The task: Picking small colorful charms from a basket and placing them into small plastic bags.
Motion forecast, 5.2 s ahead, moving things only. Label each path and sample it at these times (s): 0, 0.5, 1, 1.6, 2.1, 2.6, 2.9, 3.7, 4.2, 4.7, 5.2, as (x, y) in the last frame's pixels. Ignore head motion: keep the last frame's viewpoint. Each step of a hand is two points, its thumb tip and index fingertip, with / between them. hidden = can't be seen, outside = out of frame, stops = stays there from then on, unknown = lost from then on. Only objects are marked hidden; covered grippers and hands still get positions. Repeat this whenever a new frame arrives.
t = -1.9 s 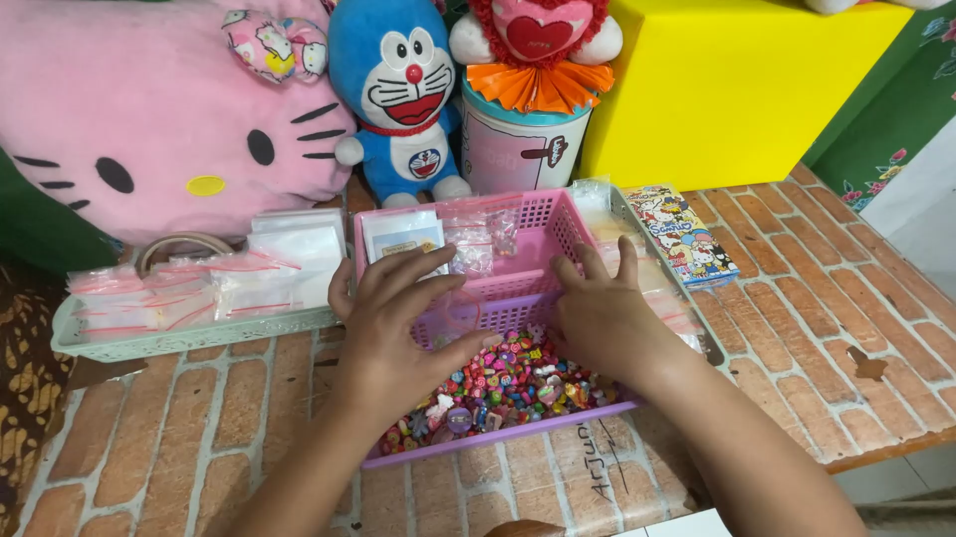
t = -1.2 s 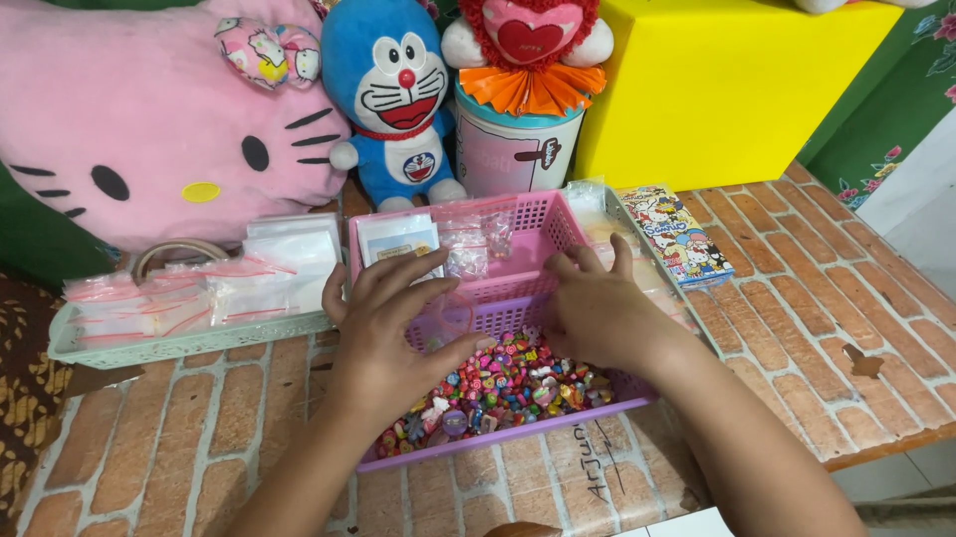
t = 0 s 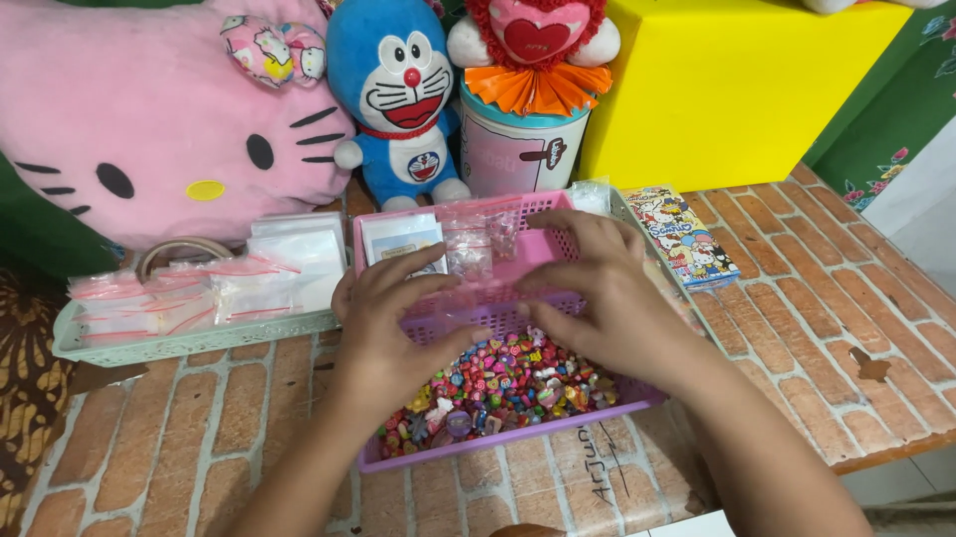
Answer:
small clear zip bag: (460, 313) (455, 311) (455, 313) (460, 323) (460, 336) (460, 338) (461, 317) (454, 307) (455, 309) (462, 332) (487, 339)
white and pink charm: hidden hidden hidden (524, 316) (479, 320) hidden hidden hidden hidden hidden (489, 364)
left hand: (485, 339)/(460, 287) (486, 341)/(459, 281) (488, 336)/(461, 288) (496, 347)/(466, 296) (497, 359)/(479, 310) (497, 357)/(479, 298) (494, 345)/(469, 298) (484, 327)/(458, 289) (485, 332)/(460, 293) (498, 359)/(477, 308) (486, 341)/(481, 308)
right hand: (531, 311)/(516, 298) (549, 333)/(533, 333) (546, 339)/(519, 335) (536, 333)/(529, 308) (492, 334)/(486, 328) (486, 344)/(474, 325) (532, 306)/(519, 299) (559, 327)/(545, 314) (542, 342)/(533, 336) (489, 321)/(487, 318) (505, 332)/(494, 338)

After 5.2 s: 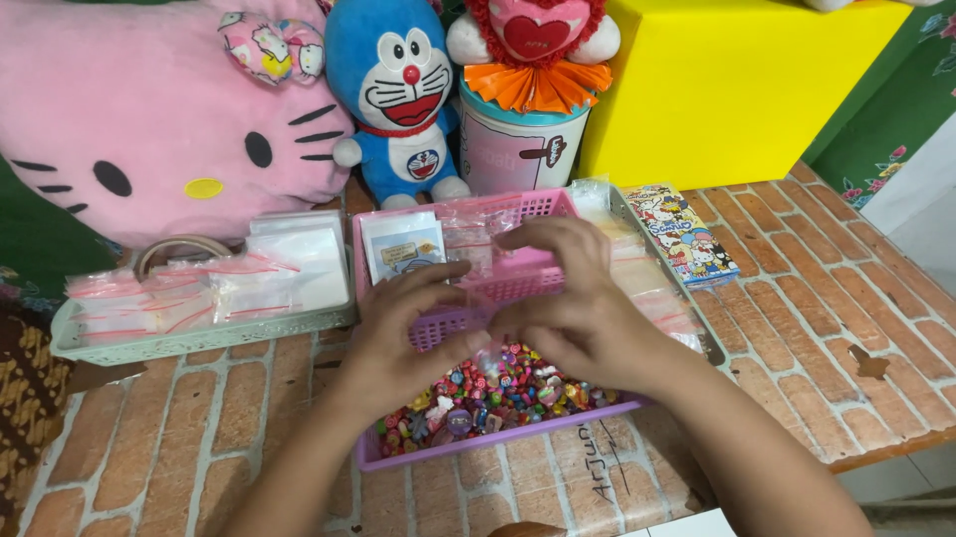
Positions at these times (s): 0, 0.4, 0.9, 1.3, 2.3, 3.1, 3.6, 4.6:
small clear zip bag: (487, 337) (505, 322) (493, 318) (491, 307) (488, 321) (496, 328) (487, 325) (487, 319)
white and pink charm: (488, 362) (508, 363) (503, 351) hidden hidden hidden hidden (491, 342)
left hand: (486, 340)/(481, 307) (489, 356)/(487, 349) (493, 347)/(491, 329) (485, 337)/(474, 320) (495, 343)/(484, 334) (492, 334)/(486, 337) (494, 346)/(481, 330) (481, 327)/(466, 325)
right hand: (505, 330)/(493, 337) (539, 307)/(524, 313) (500, 329)/(488, 320) (489, 360)/(484, 335) (495, 333)/(481, 320) (503, 339)/(494, 328) (508, 312)/(504, 304) (503, 309)/(501, 300)

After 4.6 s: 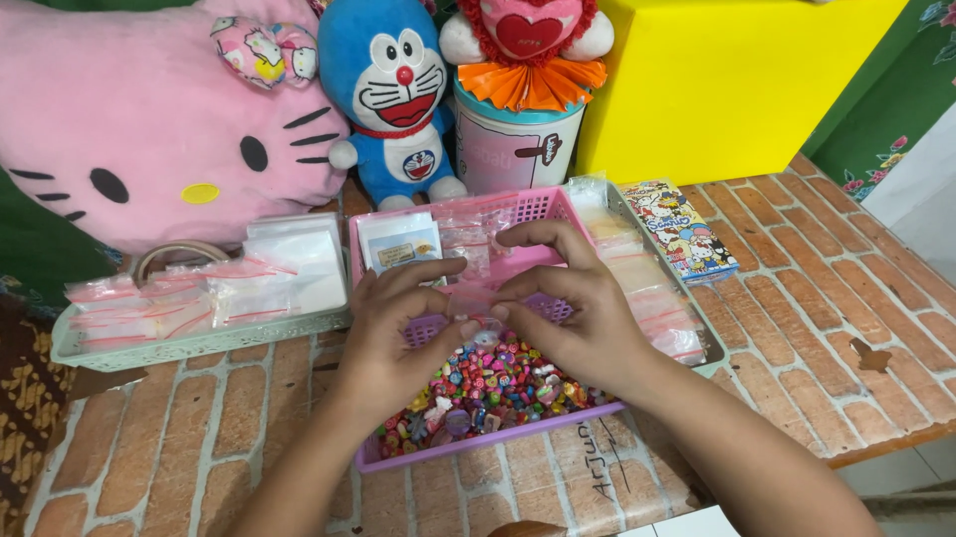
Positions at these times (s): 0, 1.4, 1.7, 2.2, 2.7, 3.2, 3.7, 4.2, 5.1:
white and pink charm: (484, 339) hidden (461, 339) (461, 327) (467, 333) (460, 336) (462, 339) (458, 340) (472, 347)
left hand: (475, 325)/(460, 322) (472, 329)/(466, 317) (459, 306)/(458, 321) (441, 299)/(441, 297) (448, 306)/(443, 307) (453, 305)/(448, 307) (456, 310)/(453, 310) (456, 308)/(453, 311) (469, 319)/(469, 319)
right hand: (495, 306)/(493, 297) (503, 288)/(497, 294) (491, 310)/(488, 306) (493, 299)/(490, 290) (496, 299)/(493, 291) (495, 307)/(490, 296) (496, 310)/(491, 304) (492, 317)/(486, 308) (490, 325)/(487, 314)

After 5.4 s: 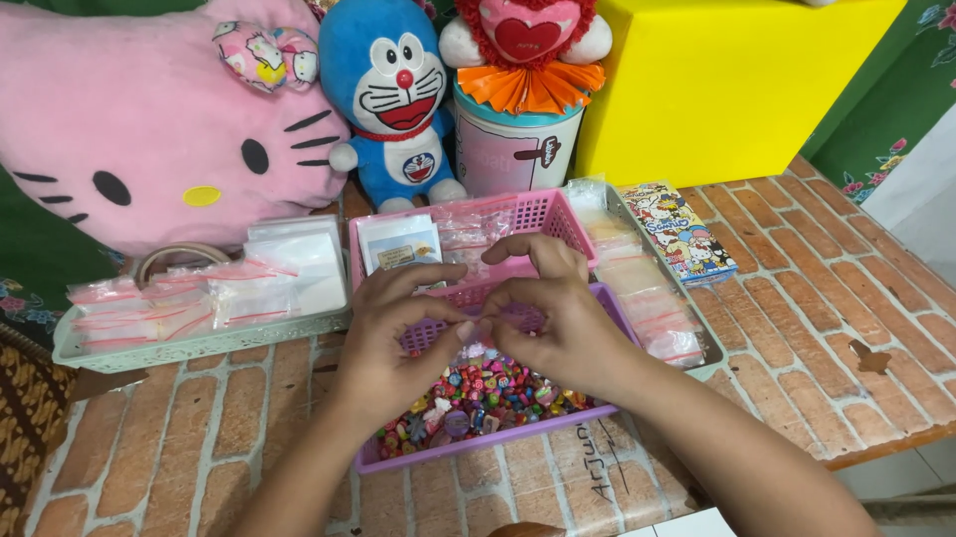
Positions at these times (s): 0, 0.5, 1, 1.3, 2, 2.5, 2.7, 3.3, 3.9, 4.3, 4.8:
small clear zip bag: (475, 334) (475, 332) (473, 332) (474, 336) (465, 320) (470, 326) (472, 325) (471, 310) (470, 307) (473, 300) (473, 293)
white and pink charm: (474, 351) (472, 347) (467, 349) (471, 354) (453, 340) (456, 337) (465, 342) hidden hidden (461, 315) (463, 315)
small red charm: hidden hidden hidden hidden hidden (470, 328) (477, 330) (475, 326) (476, 316) (479, 309) (479, 308)
left hand: (469, 324)/(469, 324) (466, 327)/(469, 321) (466, 320)/(463, 320) (470, 328)/(468, 329) (443, 306)/(443, 311) (454, 307)/(452, 309) (459, 312)/(457, 315) (458, 317)/(449, 315) (474, 328)/(467, 310) (483, 345)/(473, 308) (483, 338)/(464, 320)
right hand: (491, 330)/(488, 323) (493, 326)/(490, 318) (486, 331)/(488, 321) (490, 335)/(493, 327) (489, 321)/(490, 312) (491, 315)/(486, 311) (496, 309)/(489, 301) (499, 296)/(499, 293) (494, 295)/(491, 289) (499, 291)/(496, 286) (487, 312)/(485, 304)

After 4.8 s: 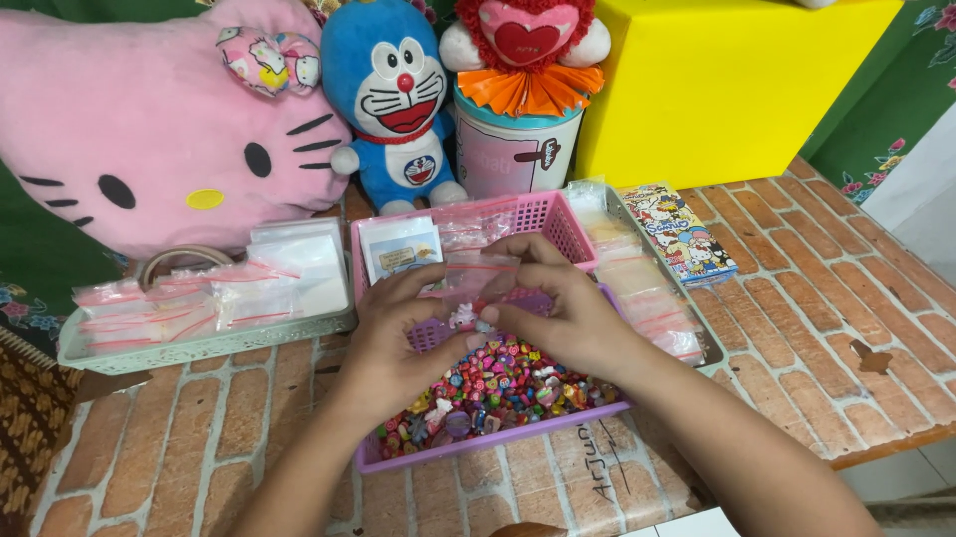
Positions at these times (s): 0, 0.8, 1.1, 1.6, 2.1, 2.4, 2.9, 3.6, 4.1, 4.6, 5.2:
small clear zip bag: (474, 292) (477, 293) (525, 270) (512, 233) (503, 241) (503, 246) (503, 243) (498, 249) stops
white and pink charm: (463, 315) (466, 311) (529, 282) (509, 246) (498, 250) (501, 259) (499, 257) hidden hidden hidden hidden
small red charm: (480, 307) (482, 308) (544, 273) hidden hidden hidden hidden hidden hidden hidden hidden
left hand: (484, 337)/(464, 320) (471, 326)/(459, 319) (453, 304)/(449, 288) (446, 304)/(444, 294) (450, 306)/(447, 296) (452, 307)/(449, 297) stops
right hand: (487, 311)/(485, 303) (500, 289)/(499, 281) (557, 245)/(552, 243) (535, 226)/(537, 220) (528, 222)/(523, 217) (529, 230)/(529, 218) (522, 216)/(522, 210) (511, 236)/(516, 227) (508, 271)/(500, 273) (514, 245)/(491, 257) (490, 260)/(492, 277)

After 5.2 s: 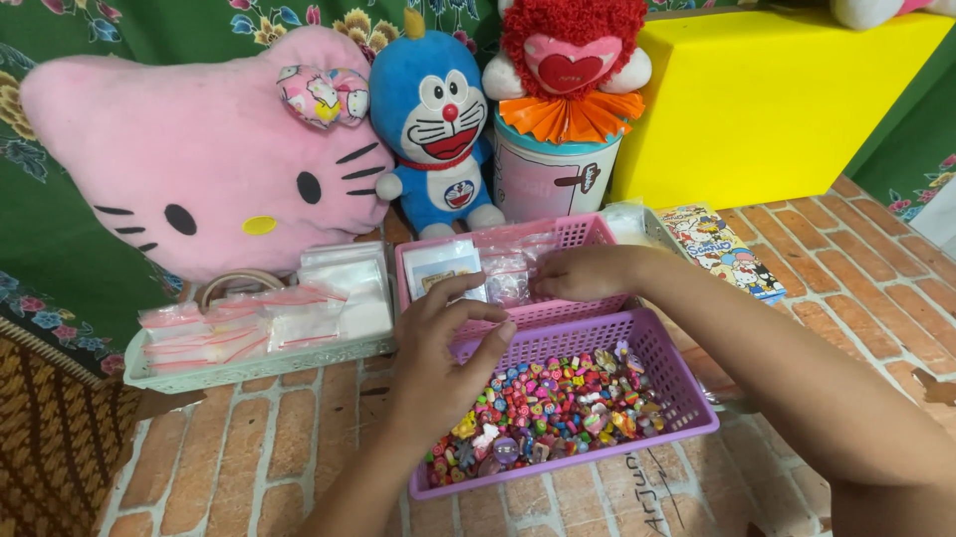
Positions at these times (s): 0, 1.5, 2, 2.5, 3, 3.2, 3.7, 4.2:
left hand: (512, 333)/(508, 328) (514, 339)/(509, 327) (514, 337)/(510, 327) (516, 337)/(511, 326) (517, 338)/(512, 326) (509, 332)/(500, 316) stops
right hand: (535, 283)/(534, 299) (555, 223)/(564, 220) (551, 251)/(563, 249) (549, 273)/(562, 273) (552, 266)/(560, 269) (558, 266)/(575, 241) (537, 285)/(500, 206) (548, 271)/(525, 193)

